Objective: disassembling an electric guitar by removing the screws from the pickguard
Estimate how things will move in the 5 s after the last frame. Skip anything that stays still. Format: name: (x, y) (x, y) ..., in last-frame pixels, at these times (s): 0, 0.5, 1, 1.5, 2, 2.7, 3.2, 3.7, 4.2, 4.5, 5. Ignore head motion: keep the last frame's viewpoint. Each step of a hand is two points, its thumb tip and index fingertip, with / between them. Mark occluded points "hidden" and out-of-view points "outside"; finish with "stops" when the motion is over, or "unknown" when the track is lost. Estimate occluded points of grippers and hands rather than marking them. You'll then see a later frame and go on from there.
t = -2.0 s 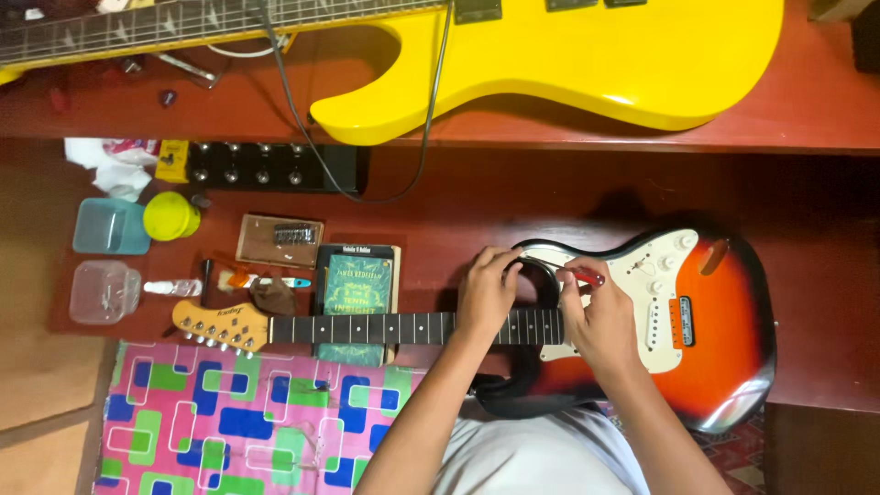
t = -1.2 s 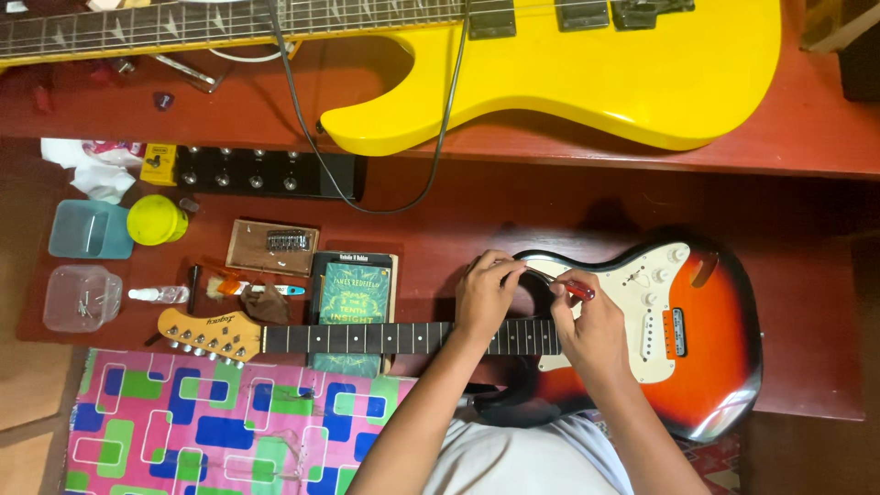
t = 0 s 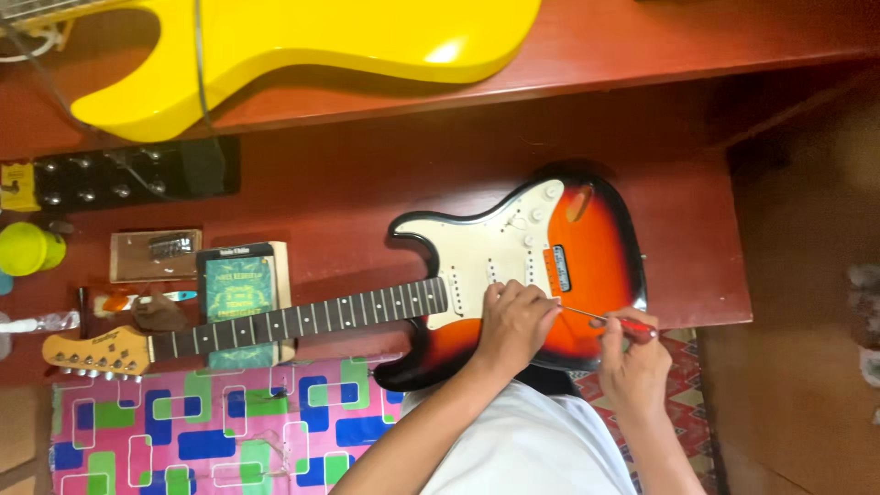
red-handled screwdriver: (613, 323) (606, 310) (608, 309) (600, 310) (604, 301) (603, 307) (604, 300) stops
left hand: (559, 309)/(558, 304) (561, 310)/(558, 311) (595, 316)/(620, 293) (628, 323)/(625, 303) (627, 316)/(631, 291) (636, 324)/(627, 306) (596, 309)/(587, 298) (559, 312)/(560, 309) stops
right hand: (613, 321)/(615, 319) (603, 312)/(603, 308) (598, 313)/(596, 310) (591, 323)/(595, 309) (604, 308)/(603, 281) (596, 313)/(595, 293) (605, 312)/(608, 278) (602, 301)/(606, 267) (605, 295)/(600, 267) (606, 299)/(609, 267) (602, 296)/(600, 271)

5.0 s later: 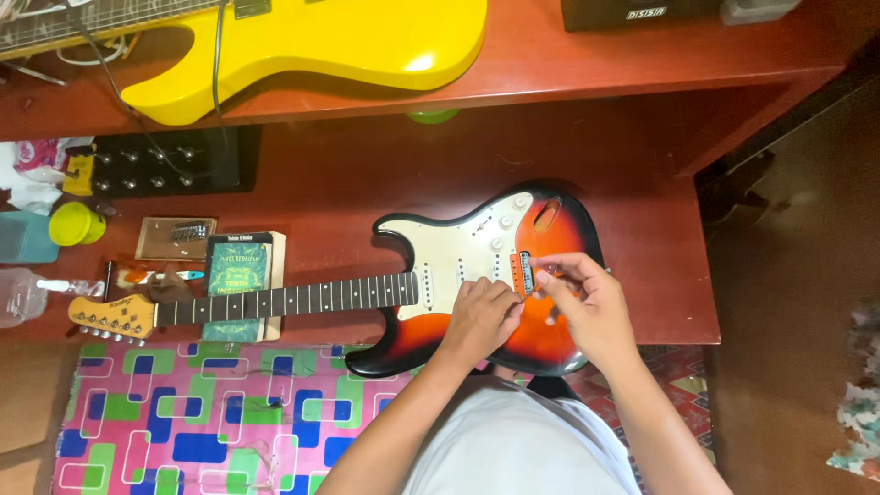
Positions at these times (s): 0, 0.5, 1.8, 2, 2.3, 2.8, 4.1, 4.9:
red-handled screwdriver: (546, 278) (552, 278) (572, 280) (618, 280) (635, 292) (608, 298) (313, 320) (326, 323)
left hand: (518, 306)/(517, 308) (516, 307)/(515, 306) (517, 307)/(516, 304) (517, 309)/(517, 302) (518, 301)/(518, 301) (521, 304)/(524, 301) (289, 311)/(287, 312) (228, 273)/(232, 270)
right hand: (541, 278)/(543, 258) (541, 275)/(537, 259) (579, 278)/(576, 261) (639, 274)/(636, 258) (660, 283)/(656, 272) (615, 282)/(608, 271) (301, 324)/(304, 320) (310, 326)/(317, 315)

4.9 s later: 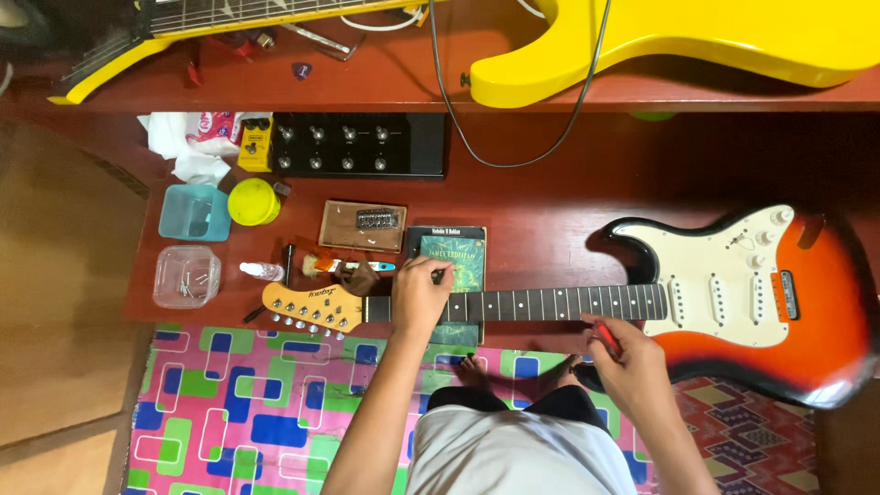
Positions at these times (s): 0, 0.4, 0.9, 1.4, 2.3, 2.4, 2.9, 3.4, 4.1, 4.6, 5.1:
red-handled screwdriver: (605, 336) (663, 349) (773, 312) (728, 245) (694, 240) (695, 240) (697, 232) (702, 206) (683, 205) (672, 201) (686, 198)
left hand: (449, 269)/(451, 266) (446, 272)/(448, 261) (443, 283)/(446, 263) (637, 249)/(630, 234) (625, 236)/(626, 228) (625, 236)/(626, 229) (622, 239)/(627, 230) (700, 200)/(717, 187) (705, 200)/(710, 177) (701, 192)/(702, 178) (717, 193)/(708, 166)
right hand: (590, 338)/(581, 324) (648, 349)/(634, 331) (785, 296)/(752, 309) (725, 242)/(717, 244) (683, 236)/(678, 238) (683, 237)/(679, 237) (691, 224)/(685, 227) (672, 216)/(691, 176) (662, 222)/(665, 201) (658, 215)/(665, 196) (656, 212)/(660, 197)

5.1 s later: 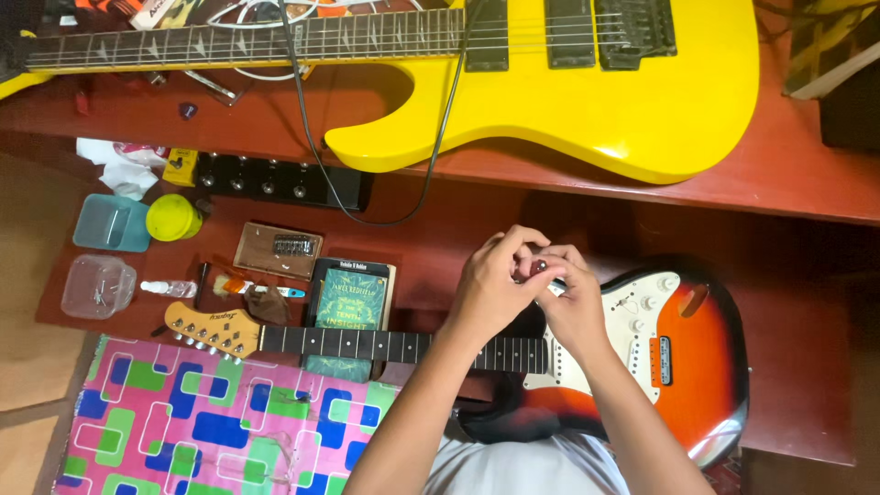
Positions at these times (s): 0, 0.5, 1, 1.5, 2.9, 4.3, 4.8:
red-handled screwdriver: (538, 269) (536, 273) (582, 288) (541, 309) (566, 388) (569, 421) (571, 419)
left hand: (553, 272)/(545, 247) (516, 267)/(517, 253) (513, 285)/(517, 282) (377, 298)/(380, 287) (484, 377)/(484, 367) (527, 383)/(527, 386) (523, 385)/(524, 388)
right hand: (521, 276)/(525, 262) (519, 279)/(522, 264) (567, 280)/(568, 265) (538, 301)/(534, 290) (575, 380)/(574, 383) (564, 422)/(564, 417) (567, 417)/(570, 416)

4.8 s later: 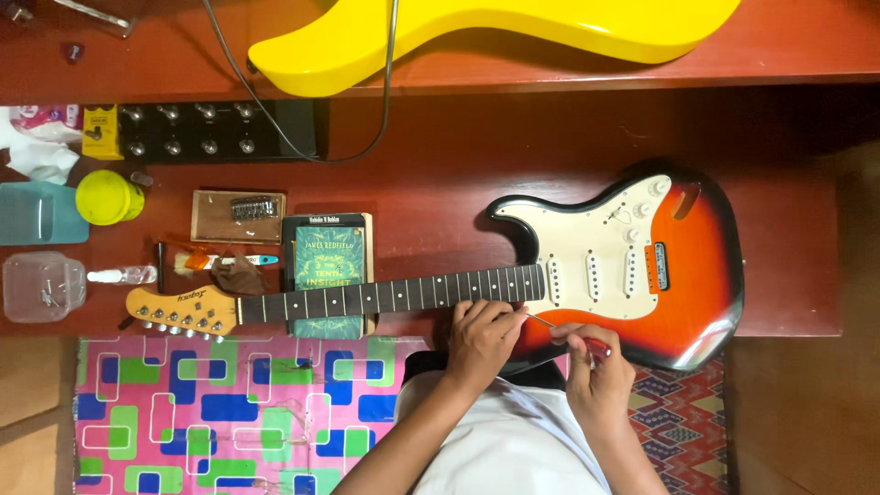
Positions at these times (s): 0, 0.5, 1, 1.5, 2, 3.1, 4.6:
red-handled screwdriver: (577, 340) (571, 331) (547, 319) (567, 307) (553, 311) (564, 312) (569, 304)
left hand: (523, 314)/(525, 317) (525, 318)/(528, 316) (572, 322)/(563, 314) (589, 320)/(567, 312) (577, 327)/(571, 318) (584, 318)/(584, 302) (576, 316)/(579, 304)
right hand: (574, 338)/(575, 336) (562, 331)/(564, 327) (542, 328)/(554, 307) (541, 314)/(547, 298) (547, 322)/(560, 293) (554, 323)/(556, 303) (556, 315)/(557, 291)

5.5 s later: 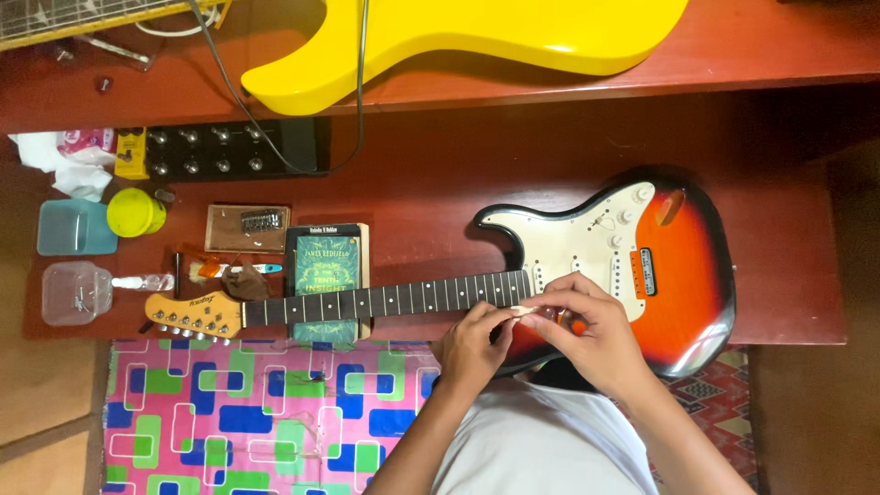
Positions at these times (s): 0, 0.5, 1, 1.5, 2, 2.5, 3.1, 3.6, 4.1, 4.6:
red-handled screwdriver: (547, 313) (553, 306) (541, 307) (543, 310) (547, 305) (542, 319) (659, 241) (694, 245) (683, 234) (662, 305)
left hand: (513, 324)/(517, 316) (514, 324)/(514, 318) (512, 321)/(508, 317) (513, 318)/(505, 320) (504, 321)/(508, 319) (510, 320)/(507, 319) (514, 316)/(506, 321) (515, 316)/(510, 318) (514, 314)/(507, 317) (500, 318)/(494, 325)
right hand: (531, 320)/(530, 304) (534, 312)/(531, 295) (530, 320)/(529, 300) (531, 314)/(530, 297) (537, 309)/(530, 292) (528, 326)/(529, 310) (636, 238)/(631, 230) (619, 229)/(620, 223) (658, 236)/(651, 234) (640, 310)/(641, 311)

